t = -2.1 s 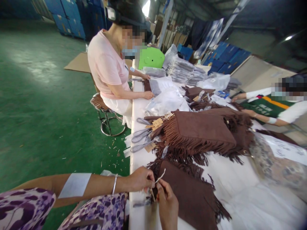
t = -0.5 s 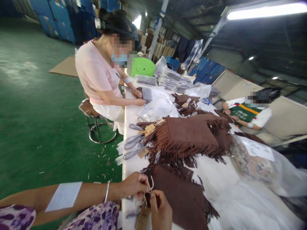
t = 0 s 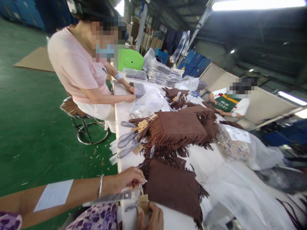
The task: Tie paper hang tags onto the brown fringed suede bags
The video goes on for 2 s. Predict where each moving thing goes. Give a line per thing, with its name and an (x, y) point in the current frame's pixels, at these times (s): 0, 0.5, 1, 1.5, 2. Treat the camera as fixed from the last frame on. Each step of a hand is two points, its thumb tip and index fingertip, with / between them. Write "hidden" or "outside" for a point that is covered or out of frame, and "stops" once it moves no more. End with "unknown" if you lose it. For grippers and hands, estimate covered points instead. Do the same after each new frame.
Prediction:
brown paper hang tag: (149, 206) (155, 199) (140, 183) (144, 179) hidden
white tag string: (141, 187) (142, 186) (136, 178) (143, 173) (144, 180)
left hand: (144, 183)/(143, 183) (140, 179)/(139, 178) (137, 172)/(135, 175) (140, 180)/(145, 180) (142, 187)/(143, 187)

